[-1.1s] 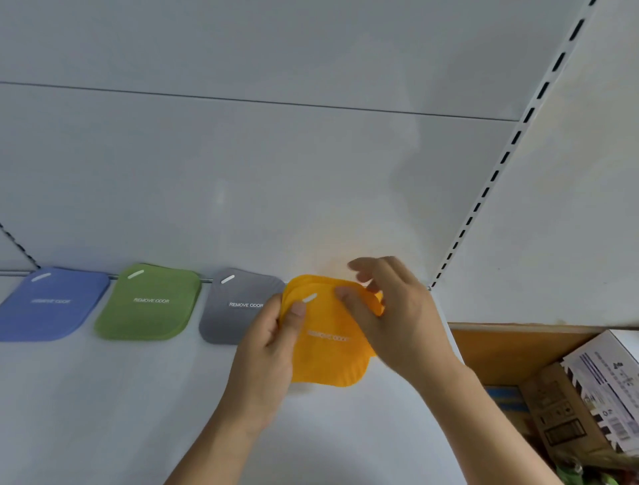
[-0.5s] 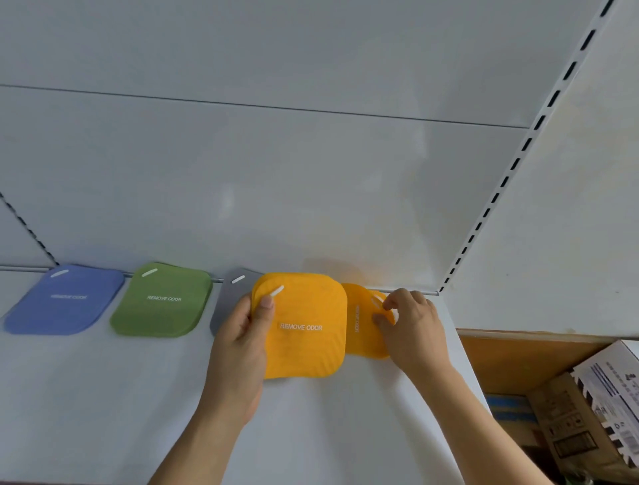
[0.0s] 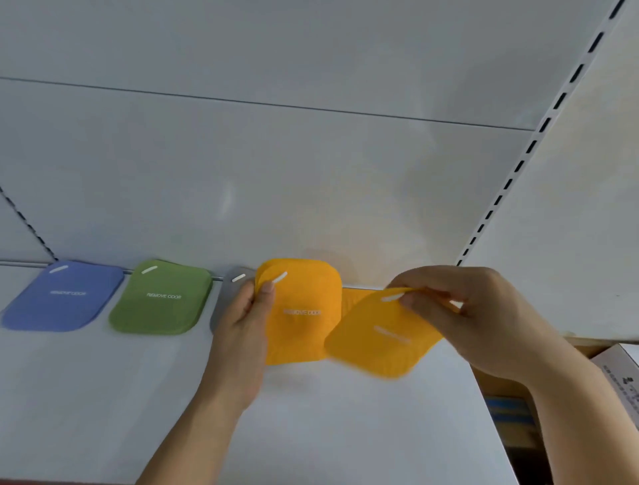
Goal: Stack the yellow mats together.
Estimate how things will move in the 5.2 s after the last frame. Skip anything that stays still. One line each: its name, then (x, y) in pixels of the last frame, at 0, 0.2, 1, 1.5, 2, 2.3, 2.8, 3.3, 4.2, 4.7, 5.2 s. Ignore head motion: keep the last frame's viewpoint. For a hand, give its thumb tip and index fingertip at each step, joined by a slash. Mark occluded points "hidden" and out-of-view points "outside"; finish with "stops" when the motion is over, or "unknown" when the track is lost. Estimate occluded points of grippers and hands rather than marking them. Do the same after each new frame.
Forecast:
stack of yellow mats: (299, 311) (322, 316) (339, 334) (297, 327) (283, 319) (329, 327) (351, 352) (372, 327) (366, 337) stops
yellow square mat: (389, 333) (352, 349) (342, 340) (299, 328) (285, 320) hidden hidden hidden hidden hidden hidden
yellow square mat: (354, 303) (356, 307) (360, 316) (362, 320) (417, 326) (350, 356) (353, 357) (372, 337) (366, 346) stops
left hand: (268, 278)/(278, 267) (302, 293)/(314, 281) (316, 302)/(325, 293) (269, 293)/(280, 288) (257, 287)/(266, 283) (307, 306)/(324, 296) (330, 316)/(342, 306) (352, 331)/(356, 309) (343, 349)/(348, 332) (342, 340)/(345, 327) (345, 345)/(350, 331)
right hand: (406, 298)/(388, 289) (348, 302)/(328, 295) (342, 294)/(345, 279) (372, 317)/(386, 299) (427, 303)/(405, 296) (340, 325)/(330, 314) (342, 318)/(345, 297) (386, 338)/(382, 323) (383, 367)/(384, 338) (389, 357)/(386, 334) (383, 361)/(379, 336)

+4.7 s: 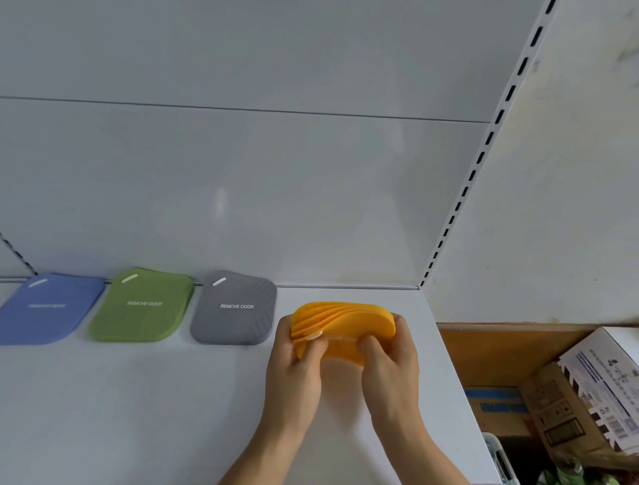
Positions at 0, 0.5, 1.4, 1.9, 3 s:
stack of yellow mats: (342, 330) (343, 328) (338, 312) (330, 308) (328, 309)
yellow square mat: (342, 338) (343, 336) (338, 314) (330, 308) (328, 309)
left hand: (320, 337)/(322, 323) (321, 340)/(327, 327) (311, 309)/(307, 309) (300, 297)/(298, 280) (314, 346)/(303, 337)
right hand: (367, 350)/(362, 328) (362, 355)/(356, 330) (365, 329)/(359, 317) (361, 312)/(366, 283) (348, 344)/(355, 323)

